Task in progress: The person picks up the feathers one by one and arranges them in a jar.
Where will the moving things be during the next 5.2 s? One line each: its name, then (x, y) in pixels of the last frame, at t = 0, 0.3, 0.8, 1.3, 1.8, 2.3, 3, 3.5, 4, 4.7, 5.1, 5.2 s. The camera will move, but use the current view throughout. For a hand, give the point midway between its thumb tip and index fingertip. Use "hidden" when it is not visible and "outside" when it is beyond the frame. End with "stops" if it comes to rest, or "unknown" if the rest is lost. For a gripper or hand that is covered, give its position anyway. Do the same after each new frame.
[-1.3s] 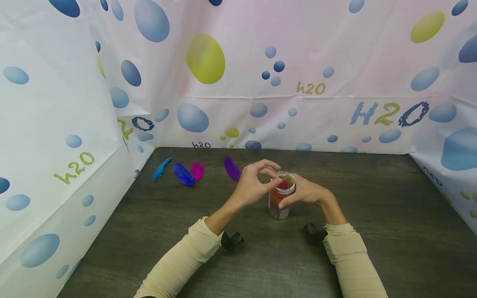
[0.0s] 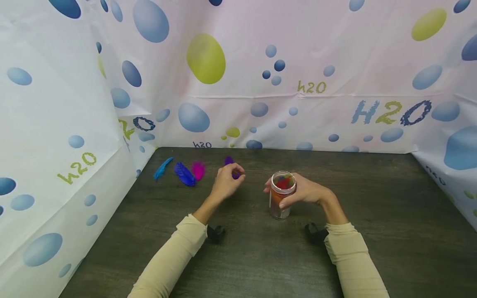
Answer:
purple feather: (233, 168) (233, 168) (233, 168) (233, 168) (235, 168) (235, 170) (220, 168) (213, 169) (220, 166) (224, 168) stops
left hand: (244, 175) (236, 175) (229, 172) (233, 163) (237, 163) (235, 163) (219, 159) (214, 158) (217, 152) (215, 149) stops

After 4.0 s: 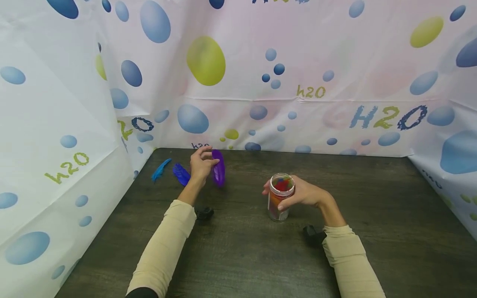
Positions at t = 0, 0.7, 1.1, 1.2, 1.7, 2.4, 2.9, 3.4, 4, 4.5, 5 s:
purple feather: (218, 167) (223, 168) (225, 168) (227, 168) (231, 168) (234, 170) (243, 166) (248, 163) (259, 161) (270, 165) (274, 172)
left hand: (215, 154) (214, 151) (216, 149) (217, 149) (219, 147) (226, 145) (230, 140) (235, 136) (244, 134) (257, 137) (266, 146)

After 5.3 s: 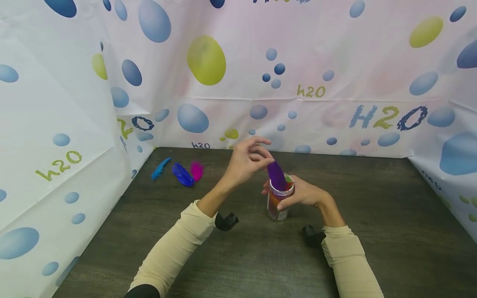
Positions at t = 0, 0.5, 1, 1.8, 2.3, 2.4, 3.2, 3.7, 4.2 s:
left hand: (272, 152) (275, 159) (279, 167) (273, 162) (247, 164) (240, 163) (207, 162) (198, 167) (198, 169)

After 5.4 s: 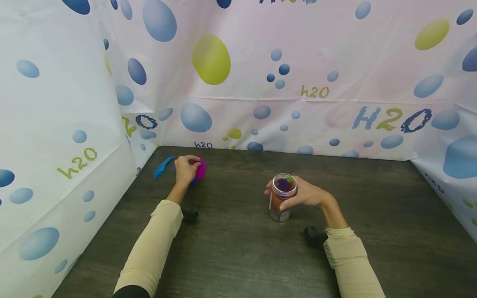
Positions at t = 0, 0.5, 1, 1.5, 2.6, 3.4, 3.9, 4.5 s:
pink feather: (200, 170) (204, 168) (212, 164) (228, 155) (246, 157) (255, 161) (274, 170) (284, 177)
left hand: (199, 160) (200, 158) (207, 154) (221, 146) (240, 139) (250, 142) (271, 150) (280, 158)

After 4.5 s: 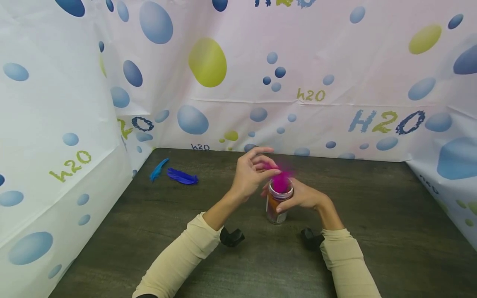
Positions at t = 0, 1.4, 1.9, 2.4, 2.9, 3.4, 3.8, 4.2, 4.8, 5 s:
dark blue feather: (182, 176) (182, 176) (182, 176) (182, 176) (182, 176) (182, 176) (182, 177) (186, 176) (191, 175) (193, 176)
left hand: (276, 161) (281, 177) (272, 172) (246, 169) (217, 170) (196, 173) (187, 173) (183, 172) stops

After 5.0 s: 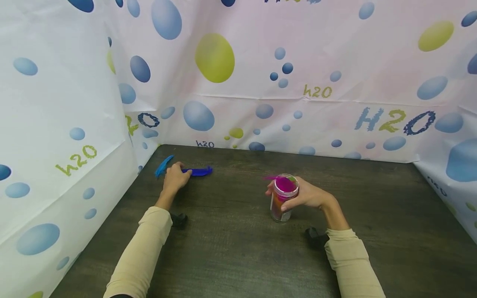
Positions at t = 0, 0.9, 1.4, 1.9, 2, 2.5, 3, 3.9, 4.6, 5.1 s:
dark blue feather: (198, 172) (205, 173) (202, 170) (204, 169) (207, 168) (223, 164) (245, 163) (274, 159) (286, 166) (287, 173)
left hand: (185, 168) (188, 160) (190, 153) (190, 149) (191, 149) (206, 142) (226, 137) (258, 130) (273, 137) (282, 152)

